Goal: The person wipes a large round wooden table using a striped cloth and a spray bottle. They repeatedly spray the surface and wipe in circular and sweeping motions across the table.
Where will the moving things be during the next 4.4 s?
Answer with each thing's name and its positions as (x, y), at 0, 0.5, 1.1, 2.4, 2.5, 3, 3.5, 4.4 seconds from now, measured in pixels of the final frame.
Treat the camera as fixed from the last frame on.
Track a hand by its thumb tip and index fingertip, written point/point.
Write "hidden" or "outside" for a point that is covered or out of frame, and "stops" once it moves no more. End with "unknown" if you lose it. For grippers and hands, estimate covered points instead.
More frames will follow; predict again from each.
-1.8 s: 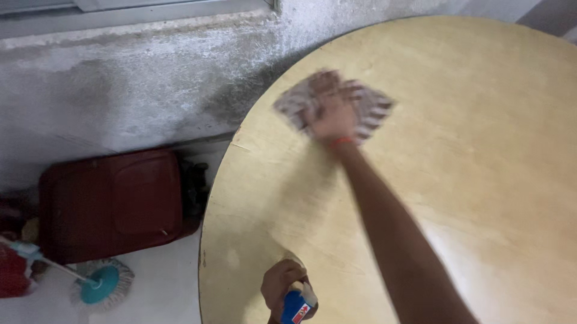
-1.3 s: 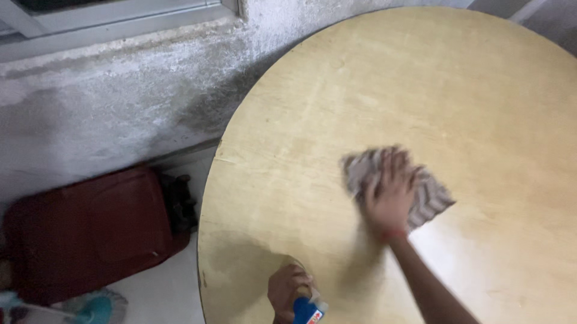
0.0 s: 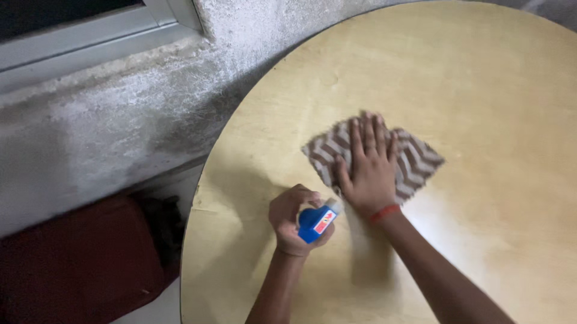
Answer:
brown and white striped cloth: (372, 162) (397, 68) (376, 143) (523, 212) (564, 254) outside outside (481, 280)
clear spray bottle with blue head: (310, 218) (312, 206) (308, 169) (274, 125) (269, 125) (270, 127) (273, 133) (272, 140)
left hand: (327, 205)/(315, 194) (327, 193)/(318, 182) (324, 159)/(309, 156) (286, 121)/(261, 115) (284, 120)/(259, 115) (285, 121)/(263, 114) (286, 119)/(268, 111) (278, 129)/(268, 121)
right hand: (338, 160)/(357, 121) (368, 60)/(385, 28) (344, 137)/(368, 101) (505, 204)/(526, 174) (548, 238)/outside outside outside (452, 288)/(446, 249)

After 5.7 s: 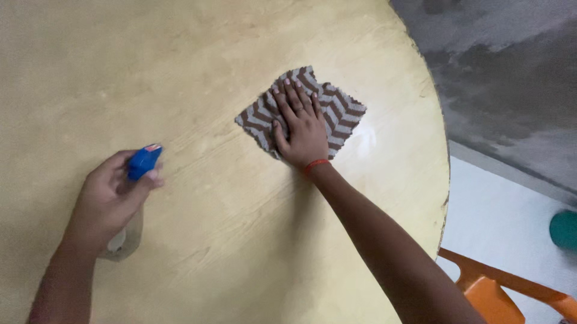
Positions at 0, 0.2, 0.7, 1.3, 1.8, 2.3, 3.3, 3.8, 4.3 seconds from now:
brown and white striped cloth: (301, 115) (299, 118) (302, 118) (296, 122) (298, 119) (252, 120) (205, 125) outside (302, 202)
clear spray bottle with blue head: (132, 200) (150, 176) (146, 156) (168, 171) (174, 149) (143, 144) (169, 206) (167, 204) (161, 213)
left hand: (160, 173)/(143, 156) (175, 142)/(165, 124) (200, 132)/(156, 103) (212, 136)/(153, 117) (200, 112)/(169, 112) (159, 110)/(139, 118) (152, 184)/(160, 190) (148, 178)/(153, 188) (154, 192)/(150, 202)
right hand: (276, 122)/(277, 89) (275, 124)/(275, 91) (276, 125)/(274, 92) (266, 128)/(273, 92) (261, 128)/(272, 84) (240, 160)/(211, 122) (220, 160)/(190, 150) outside (302, 219)/(278, 194)

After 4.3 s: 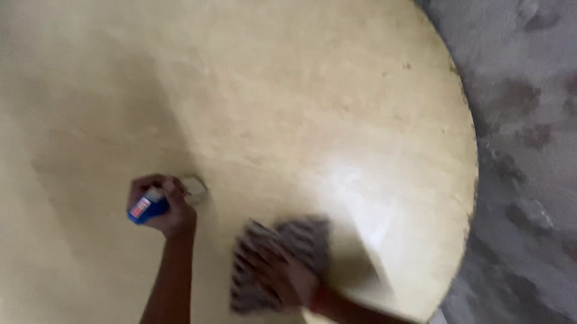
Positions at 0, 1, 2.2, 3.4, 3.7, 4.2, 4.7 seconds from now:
brown and white striped cloth: (279, 264) (320, 197) (279, 42) (263, 29) (305, 57) (261, 33) (299, 134)
clear spray bottle with blue head: (164, 200) (177, 215) (183, 46) (180, 32) (190, 37) (93, 128) (87, 113)
left hand: (170, 182)/(164, 185) (181, 196)/(173, 192) (201, 22)/(174, 28) (196, 4)/(181, 20) (206, 9)/(191, 23) (104, 102)/(95, 110) (97, 94)/(56, 96)
right hand: (269, 279)/(266, 241) (292, 221)/(285, 186) (259, 89)/(249, 53) (230, 55)/(214, 16) (276, 59)/(293, 12) (219, 43)/(231, 9) (285, 147)/(277, 118)

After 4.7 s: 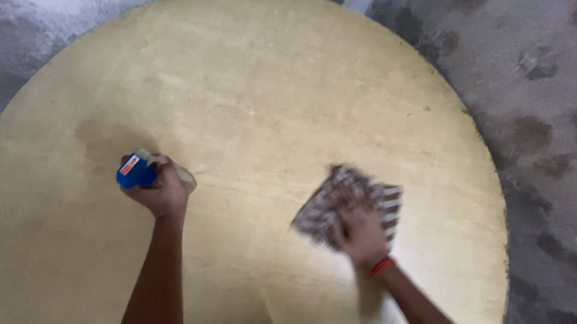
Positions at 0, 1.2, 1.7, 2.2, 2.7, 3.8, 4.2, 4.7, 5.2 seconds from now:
brown and white striped cloth: (348, 211) (304, 181) (271, 127) (203, 201) (200, 178) (189, 93) (186, 94) (272, 76) (431, 232)
clear spray bottle with blue head: (151, 175) (114, 205) (79, 217) (48, 209) (96, 212) (83, 166) (98, 146) (67, 141) (63, 142)
left hand: (164, 158)/(131, 158) (128, 188)/(109, 191) (99, 202)/(59, 212) (71, 193)/(47, 198) (112, 197)/(77, 198) (101, 151)/(58, 148) (117, 137)/(77, 133) (85, 129)/(66, 126) (46, 137)/(65, 130)
right hand: (333, 221)/(328, 193) (272, 179)/(294, 146) (231, 141)/(236, 113) (161, 244)/(157, 204) (165, 195)/(168, 154) (167, 84)/(176, 58) (160, 108)/(162, 82) (244, 79)/(256, 62) (410, 228)/(436, 212)

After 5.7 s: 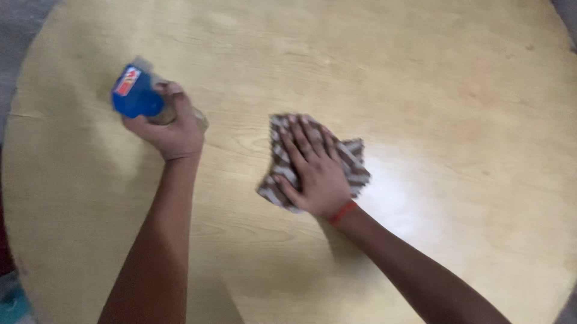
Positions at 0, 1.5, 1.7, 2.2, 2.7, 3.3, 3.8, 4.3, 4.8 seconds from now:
brown and white striped cloth: (311, 164) (442, 66) (419, 49) outside (496, 37) (337, 71) (338, 67) (331, 67) (285, 76)
clear spray bottle with blue head: (157, 103) (171, 92) (164, 83) (146, 95) (110, 100) (153, 88) (163, 81) (202, 75) (218, 64)
left hand: (173, 92)/(134, 93) (194, 77)/(160, 77) (182, 70)/(137, 70) (167, 75)/(124, 82) (134, 80)/(91, 88) (175, 69)/(147, 68) (187, 67)/(157, 58) (230, 70)/(212, 60) (240, 63)/(228, 51)
right hand: (277, 177)/(287, 129) (417, 48)/(452, 21) (391, 38)/outside outside (485, 1)/outside (302, 60)/(329, 19) (303, 54)/(333, 12) (299, 48)/(337, 12) (238, 78)/(248, 35)

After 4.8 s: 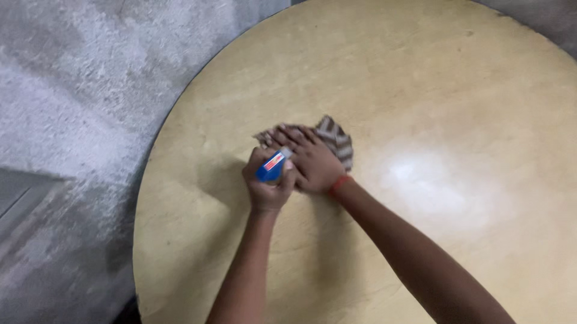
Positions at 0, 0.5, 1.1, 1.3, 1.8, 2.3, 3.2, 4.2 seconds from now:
brown and white striped cloth: (311, 146) (345, 113) (304, 123) (365, 80) (360, 70) (357, 144) (267, 108) (233, 151)
clear spray bottle with blue head: (272, 169) (227, 170) (239, 164) (236, 163) (233, 156) (231, 156) (240, 145) (236, 238)
left hand: (286, 159)/(273, 157) (244, 156)/(234, 159) (253, 148)/(238, 147) (250, 147)/(237, 145) (248, 144)/(243, 149) (243, 140)/(234, 140) (255, 133)/(245, 133) (251, 212)/(241, 220)
right hand: (283, 168)/(271, 138) (319, 100)/(339, 75) (283, 133)/(275, 107) (345, 77)/(346, 59) (332, 67)/(347, 39) (334, 150)/(331, 124) (235, 126)/(227, 92) (215, 175)/(195, 153)

